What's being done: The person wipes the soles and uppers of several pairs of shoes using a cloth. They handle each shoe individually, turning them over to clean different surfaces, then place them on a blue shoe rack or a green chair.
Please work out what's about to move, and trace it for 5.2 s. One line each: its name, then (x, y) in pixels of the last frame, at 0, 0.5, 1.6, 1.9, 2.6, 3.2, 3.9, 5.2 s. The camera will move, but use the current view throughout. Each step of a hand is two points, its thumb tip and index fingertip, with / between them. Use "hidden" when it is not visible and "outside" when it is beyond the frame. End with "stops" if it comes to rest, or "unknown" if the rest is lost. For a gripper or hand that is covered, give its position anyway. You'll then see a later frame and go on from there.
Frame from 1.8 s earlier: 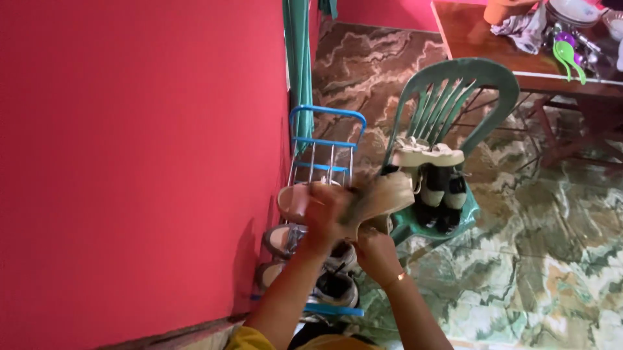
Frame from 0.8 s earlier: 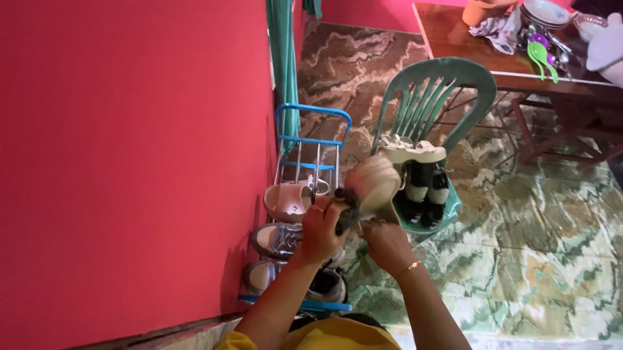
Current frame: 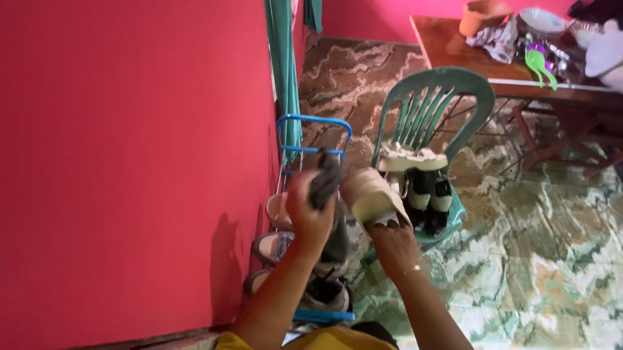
beige platform slide sandal: (373, 198) (375, 207) (389, 215) (366, 238) (379, 242) (384, 237) (385, 256) (384, 183)
dark grey and yellow cloth: (327, 190) (349, 185) (368, 213) (348, 218) (386, 214) (348, 169) (367, 207) (389, 192)
left hand: (340, 192)/(330, 179) (347, 200)/(349, 178) (345, 207)/(358, 199) (343, 224)/(358, 208) (371, 202)/(383, 194) (347, 187)/(350, 164) (360, 214)/(370, 191) (383, 213)/(381, 190)
right hand: (381, 231)/(369, 230) (378, 236)/(369, 235) (388, 234)/(383, 240) (387, 245)/(382, 241) (377, 215)/(365, 209) (404, 223)/(396, 225) (393, 236)/(391, 238) (407, 207)/(409, 208)

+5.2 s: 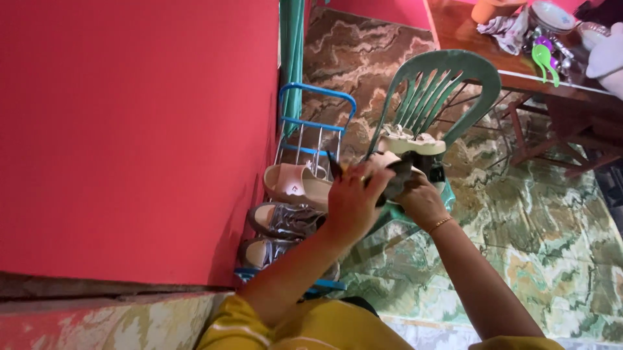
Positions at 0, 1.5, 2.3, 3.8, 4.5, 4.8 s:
beige platform slide sandal: (386, 170) (372, 178) (389, 201) (404, 198) (410, 213) (396, 218)
dark grey and yellow cloth: (395, 177) (364, 191) (369, 168) (339, 172) (376, 211) (348, 190)
left hand: (385, 198)/(388, 175) (365, 194)/(375, 195) (362, 186)/(358, 166) (341, 183)/(335, 164) (377, 233)/(386, 210) (343, 202)/(348, 182)
right hand: (405, 196)/(407, 197) (424, 193)/(408, 203) (439, 198)/(418, 190) (382, 217)/(379, 207) (364, 231)/(362, 222) (363, 232)/(363, 225)

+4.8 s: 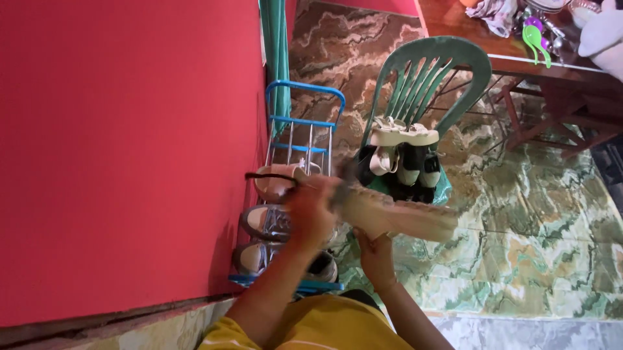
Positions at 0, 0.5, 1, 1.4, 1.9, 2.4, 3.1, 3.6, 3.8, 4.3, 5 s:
beige platform slide sandal: (391, 216) (395, 214) (380, 200) (391, 166) (404, 162) (407, 193) (396, 199) (381, 194) (391, 175) (362, 217) (381, 189)
dark grey and yellow cloth: (341, 190) (348, 187) (328, 178) (335, 178) (347, 178) (313, 185) (364, 189) (314, 165) (365, 187) (370, 195) (335, 173)
left hand: (337, 202)/(340, 182) (345, 202)/(347, 184) (329, 191)/(319, 169) (341, 195)/(333, 172) (354, 187)/(341, 166) (316, 179)/(300, 163) (341, 199)/(356, 187) (313, 180)/(313, 166) (353, 198)/(351, 189) (357, 189)/(365, 181) (333, 178)/(336, 163)
right hand: (359, 232)/(358, 224) (367, 232)/(367, 221) (390, 203)/(380, 192) (434, 180)/(414, 165) (445, 176)/(427, 160) (385, 206)/(384, 193) (354, 222)/(362, 237) (353, 215)/(353, 222) (356, 221)/(358, 228) (387, 234)/(377, 230) (387, 216)/(387, 225)

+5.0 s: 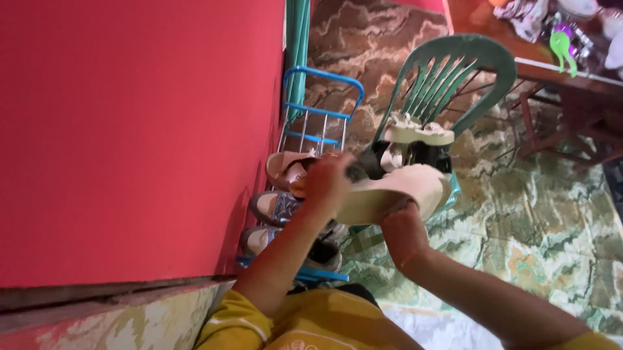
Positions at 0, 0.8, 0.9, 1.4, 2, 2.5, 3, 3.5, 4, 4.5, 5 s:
beige platform slide sandal: (394, 192) (402, 194) (402, 198) (401, 194) (384, 191) (395, 162) (414, 142) (397, 138) (372, 149) (328, 132) (302, 139)
dark grey and yellow cloth: (350, 173) (373, 186) (381, 183) (380, 181) (369, 159) (383, 179) (374, 169) (386, 209) (349, 171) (301, 180) (284, 189)
left hand: (348, 178)/(352, 163) (367, 186)/(381, 178) (379, 189)/(387, 171) (372, 185)/(384, 175) (350, 174)/(358, 154) (367, 199)/(381, 182) (370, 189)/(384, 176) (383, 209)/(382, 192) (365, 176)/(343, 152) (302, 137)/(291, 139) (273, 144)/(268, 149)
right hand: (399, 220)/(397, 229) (376, 216)/(373, 224) (373, 216)/(373, 224) (377, 214)/(371, 212) (412, 218)/(389, 215) (395, 214)/(384, 194) (410, 162)/(409, 148) (418, 152)/(409, 146) (383, 157)/(373, 154) (323, 148)/(323, 135) (301, 157)/(305, 154)

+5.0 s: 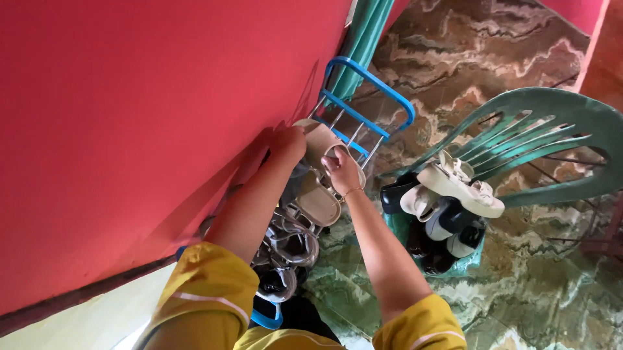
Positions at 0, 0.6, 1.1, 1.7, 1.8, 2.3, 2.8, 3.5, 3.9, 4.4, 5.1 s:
beige platform slide sandal: (325, 151) (320, 154) (324, 161) (326, 165) stops
dark grey and yellow cloth: (292, 183) (282, 189) (284, 192) (356, 233) (369, 233) (366, 224) (373, 218) (347, 308) (359, 270) (372, 272) (358, 243)
cream strappy wedge sandal: (461, 189) (461, 189) (461, 189) (461, 189) (461, 189) (440, 223) (448, 214) outside (374, 286) outside outside
left hand: (302, 133)/(296, 134) (294, 145)/(294, 144) (291, 147)/(287, 148) (384, 210)/(377, 208) (386, 206)/(381, 203) (383, 194)/(368, 190) (393, 203)/(373, 177) (378, 287)/(368, 247) (383, 252)/(363, 218) (387, 283)/(373, 244) (368, 259)/(357, 227)
right hand: (323, 162)/(329, 160) (315, 166)/(315, 163) (312, 175)/(311, 167) (379, 223)/(374, 205) (391, 219)/(392, 208) (421, 221)/(449, 222) (432, 213)/(448, 211) (407, 259)/(421, 236) (399, 263)/(405, 254) (430, 263)/(415, 241) (368, 272)/(368, 247)

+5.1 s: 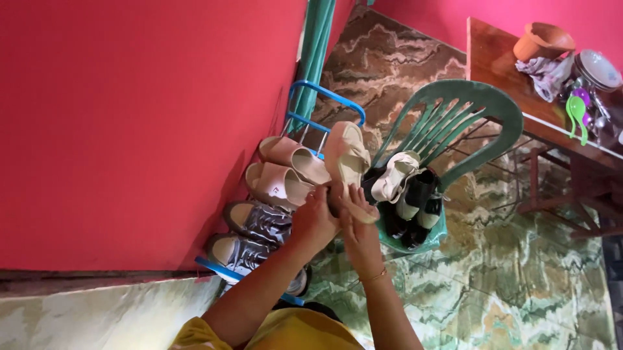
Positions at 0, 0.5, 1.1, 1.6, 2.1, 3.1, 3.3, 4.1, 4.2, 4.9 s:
dark grey and yellow cloth: (332, 204) (353, 217) (356, 229) (326, 204) (313, 173) (293, 170) (340, 207) (324, 205) (321, 197) (292, 168)
cream strappy wedge sandal: (349, 167) (338, 180) (333, 184) (310, 189) (323, 182) (289, 201) (278, 196) (283, 217) (301, 230) (289, 206)
left hand: (343, 214)/(328, 192) (366, 228)/(359, 207) (349, 236)/(347, 219) (331, 212)/(337, 199) (308, 186)/(313, 183) (293, 169)/(292, 164) (330, 205)/(332, 199) (308, 201)/(311, 194) (316, 198)/(315, 190) (301, 178)/(299, 165)
right hand: (343, 211)/(338, 195) (376, 198)/(366, 185) (357, 195)/(354, 181) (367, 200)/(364, 203) (373, 203)/(364, 200) (371, 215)/(358, 209) (374, 218)/(361, 213) (386, 236)/(365, 220) (387, 241)/(374, 222) (381, 226)/(369, 210)

